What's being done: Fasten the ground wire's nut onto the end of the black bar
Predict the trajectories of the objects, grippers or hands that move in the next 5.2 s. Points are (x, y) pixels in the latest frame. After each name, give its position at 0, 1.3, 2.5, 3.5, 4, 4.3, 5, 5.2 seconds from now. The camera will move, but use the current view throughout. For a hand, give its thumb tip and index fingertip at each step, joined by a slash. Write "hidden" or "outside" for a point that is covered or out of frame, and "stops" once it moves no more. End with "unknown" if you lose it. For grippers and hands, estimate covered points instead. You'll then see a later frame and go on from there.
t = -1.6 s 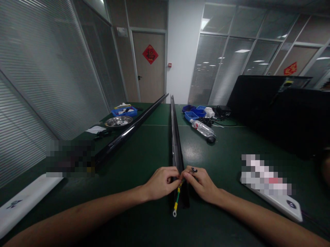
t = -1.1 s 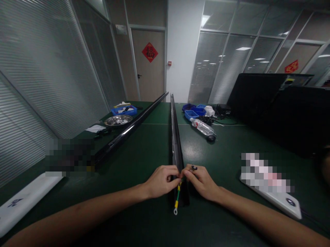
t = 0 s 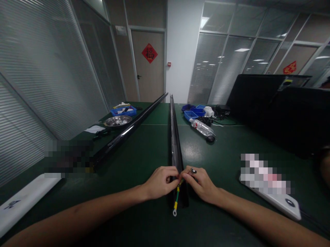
left hand: (181, 181)/(179, 186) (171, 180)/(179, 185) (154, 228)/(164, 229) (183, 180)/(180, 182) stops

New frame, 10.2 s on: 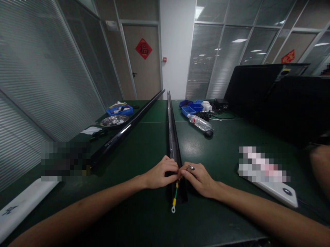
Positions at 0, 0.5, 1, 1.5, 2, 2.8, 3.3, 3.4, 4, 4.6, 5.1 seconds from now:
right hand: (183, 173)/(181, 179) (182, 174)/(181, 180) (182, 174)/(180, 180) (183, 172)/(181, 179) (183, 172)/(180, 179) (181, 175)/(179, 179) (182, 173)/(180, 179) (182, 173)/(179, 178) (182, 173)/(179, 179) (188, 167)/(185, 166) (188, 164)/(183, 162)

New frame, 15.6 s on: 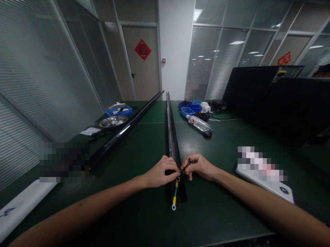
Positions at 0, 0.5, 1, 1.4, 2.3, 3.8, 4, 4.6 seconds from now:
right hand: (184, 172)/(183, 168) (184, 172)/(182, 168) (184, 173)/(183, 169) (183, 173)/(183, 169) (182, 172)/(181, 171) (181, 178)/(181, 176) (183, 171)/(180, 173) (184, 172)/(183, 176)

